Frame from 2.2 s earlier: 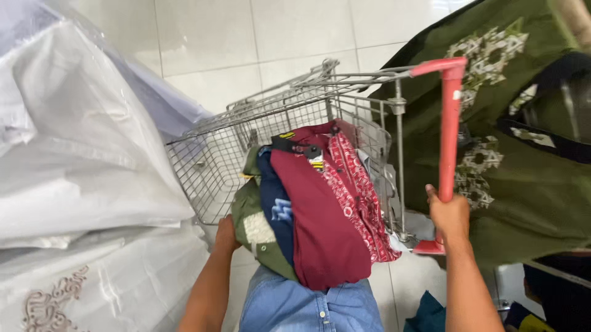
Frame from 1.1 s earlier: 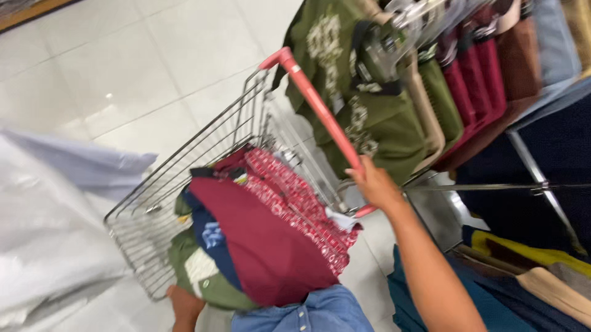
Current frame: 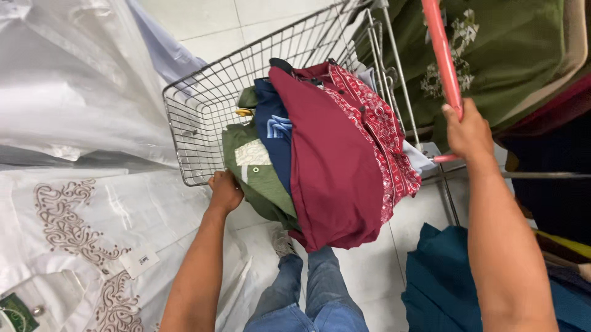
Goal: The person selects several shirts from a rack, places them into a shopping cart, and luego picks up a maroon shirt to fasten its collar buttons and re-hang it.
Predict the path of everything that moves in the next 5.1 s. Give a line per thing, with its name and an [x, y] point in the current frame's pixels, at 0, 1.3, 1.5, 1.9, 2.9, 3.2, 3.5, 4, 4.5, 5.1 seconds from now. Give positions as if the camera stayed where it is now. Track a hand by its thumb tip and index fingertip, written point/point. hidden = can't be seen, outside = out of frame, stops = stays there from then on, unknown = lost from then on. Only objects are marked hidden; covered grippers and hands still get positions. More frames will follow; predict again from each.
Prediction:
wire shopping cart with red handle: [291, 115] [299, 91] [297, 93] [288, 93] [334, 14] stops
left hand: [235, 189]/[237, 184] [249, 169]/[247, 165] [248, 170]/[247, 166] [239, 172]/[217, 150] [415, 176]/[397, 155] outside outside outside outside outside
right hand: [447, 106]/[455, 110] [460, 75]/[465, 75] [462, 72]/[471, 66] [461, 56]/[470, 43] [437, 301]/[431, 301] outside outside outside outside outside

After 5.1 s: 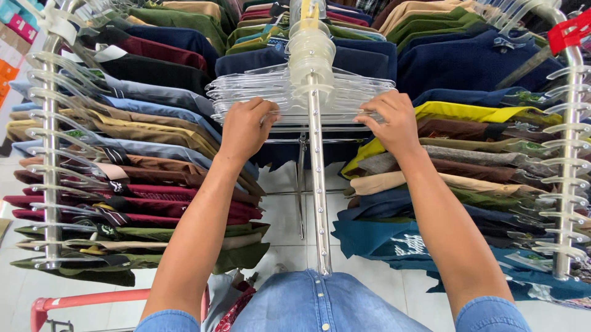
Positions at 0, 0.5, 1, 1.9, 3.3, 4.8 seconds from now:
maroon shirt with patterned placket: [235, 309] [235, 309] [235, 309] [235, 309] [235, 309] outside
clear plastic hanger: [309, 115] [316, 140] [305, 160] [319, 310] [304, 318] [308, 245]
left hand: [275, 117]/[277, 111] [272, 137]/[277, 132] [270, 165]/[275, 162] [280, 325]/[279, 325] outside outside
right hand: [355, 113]/[360, 107] [360, 142]/[361, 142] [360, 167]/[361, 165] [360, 304]/[350, 300] outside outside

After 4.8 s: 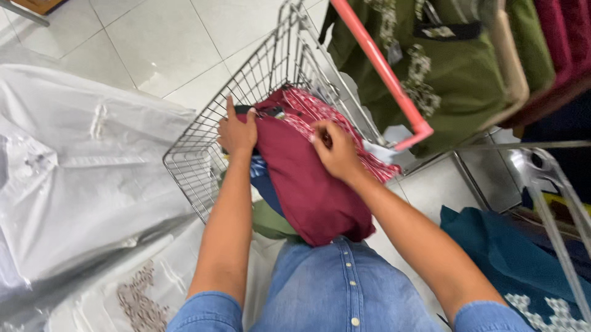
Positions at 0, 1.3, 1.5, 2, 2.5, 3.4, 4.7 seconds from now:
maroon shirt with patterned placket: [309, 175] [377, 229] outside outside outside [442, 328] [477, 189]
left hand: [252, 109]/[229, 99] [368, 269]/[419, 286] outside outside outside [445, 309]/[462, 302] [516, 147]/[501, 154]
right hand: [313, 139]/[313, 126] [413, 261]/[415, 261] outside outside outside outside [580, 247]/[565, 238]

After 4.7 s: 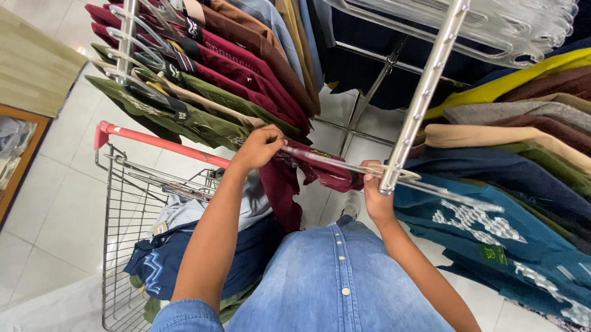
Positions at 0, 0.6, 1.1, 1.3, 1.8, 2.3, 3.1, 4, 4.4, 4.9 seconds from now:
maroon shirt with patterned placket: [305, 175] [317, 186] [319, 186] [327, 188] [369, 194] [384, 196] [355, 195] [366, 190] [377, 200] [378, 205]
clear plastic hanger: [388, 175] [388, 175] [388, 175] [388, 175] [388, 175] [388, 175] [406, 186] [391, 183] [393, 191] [392, 186]
left hand: [284, 140]/[283, 150] [279, 166]/[277, 161] [300, 155]/[293, 157] [315, 157]/[310, 158] [368, 164]/[368, 166] [363, 163]/[364, 164] [361, 175]/[366, 164] [372, 172]/[370, 171] [369, 171]/[377, 167] [369, 169]/[387, 168]
right hand: [368, 170]/[361, 170] [364, 179]/[362, 175] [362, 183]/[364, 172] [363, 182]/[377, 162] [407, 186]/[408, 181] [408, 191]/[406, 185] [380, 185]/[381, 181] [432, 201]/[437, 201] [447, 231]/[447, 219] [468, 232]/[457, 222]

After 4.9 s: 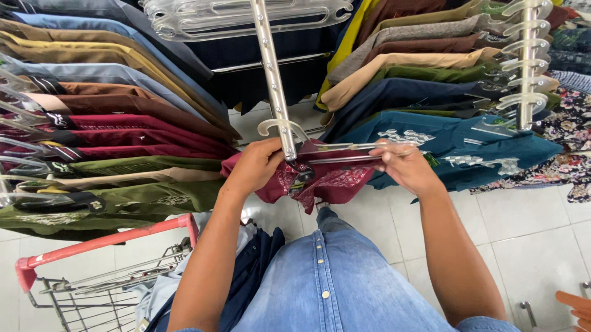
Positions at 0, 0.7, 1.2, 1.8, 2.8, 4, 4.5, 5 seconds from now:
maroon shirt with patterned placket: [309, 177] [310, 175] [302, 167] [304, 162] [295, 165] [290, 175] [292, 178] [314, 175]
clear plastic hanger: [309, 155] [309, 155] [308, 154] [302, 143] [294, 158] stops
left hand: [284, 153]/[297, 144] [289, 152]/[294, 152] [344, 199]/[338, 199] [370, 149]/[372, 153] [297, 176]/[296, 174] [202, 169]/[201, 162] [206, 185]/[205, 176] [226, 171]/[218, 180]
right hand: [383, 155]/[372, 153] [398, 149]/[381, 153] [394, 153]/[376, 159] [392, 165]/[401, 135] [362, 164]/[368, 146] [366, 149]/[366, 146] [358, 158]/[366, 140] [399, 133]/[402, 130]

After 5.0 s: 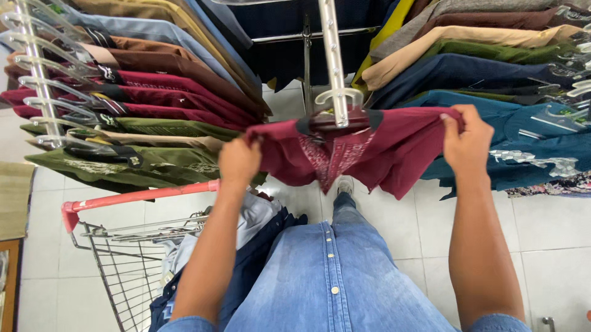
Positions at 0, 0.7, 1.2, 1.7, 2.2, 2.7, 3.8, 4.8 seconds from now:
wire shopping cart with red handle: [152, 267] [152, 267] [155, 277] [149, 282] [131, 302] [110, 294] stops
maroon shirt with patterned placket: [346, 152] [355, 156] [337, 149] [342, 139] [345, 143] [340, 149] [315, 157] [325, 166]
left hand: [258, 139]/[249, 148] [265, 200]/[256, 205] [261, 221]/[255, 204] [238, 234]/[227, 219] [222, 239]/[213, 230] [243, 151]/[241, 149] [268, 203]/[261, 198] [311, 216]/[294, 203]
right hand: [446, 115]/[449, 112] [457, 111]/[459, 109] [427, 135]/[431, 123] [422, 123]/[428, 113] [420, 153]/[439, 140] [469, 164]/[473, 160] [341, 193]/[340, 194] [337, 228]/[343, 231]

